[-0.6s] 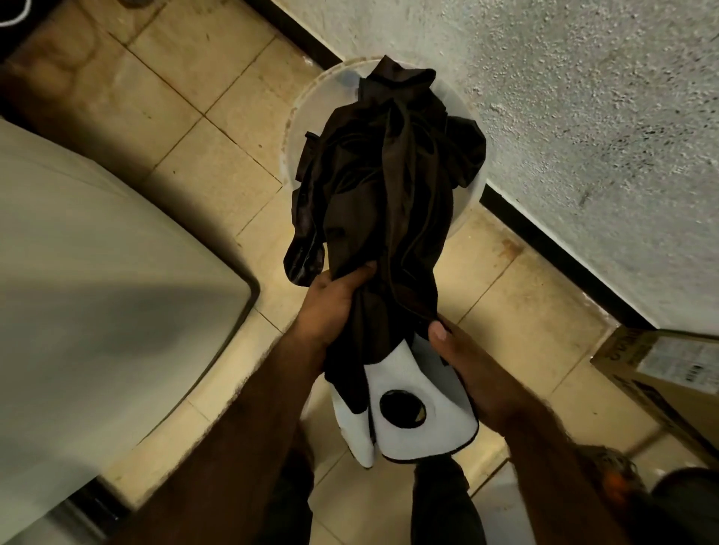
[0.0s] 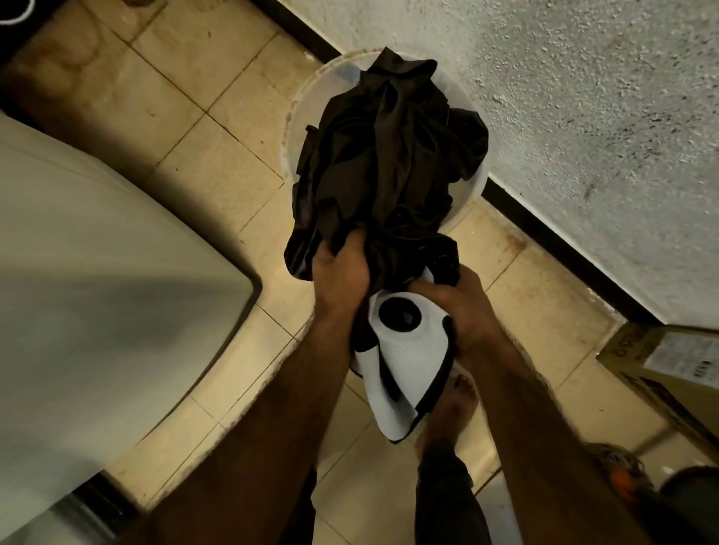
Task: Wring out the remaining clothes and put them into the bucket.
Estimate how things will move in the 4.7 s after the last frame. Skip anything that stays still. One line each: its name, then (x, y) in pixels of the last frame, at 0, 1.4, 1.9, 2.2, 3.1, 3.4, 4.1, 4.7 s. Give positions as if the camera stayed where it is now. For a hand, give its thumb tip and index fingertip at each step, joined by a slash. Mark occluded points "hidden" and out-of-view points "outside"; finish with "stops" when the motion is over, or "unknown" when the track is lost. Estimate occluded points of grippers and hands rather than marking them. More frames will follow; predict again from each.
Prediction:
bundle of dark and white clothes: (385, 225) (383, 164) (383, 175) (384, 168) (379, 182) (381, 188) (382, 175) (362, 124)
left hand: (360, 224)/(357, 218) (375, 211)/(362, 187) (379, 219)/(364, 211) (374, 226)/(354, 220) (376, 216)/(357, 213) (350, 173)/(346, 172) (349, 192)/(335, 209) (341, 228)/(337, 234)
right hand: (407, 289)/(405, 279) (392, 218)/(408, 187) (388, 222)/(400, 199) (393, 181)/(402, 169) (371, 186)/(382, 141) (372, 195)/(384, 150) (366, 193)/(382, 141) (365, 251)/(370, 223)

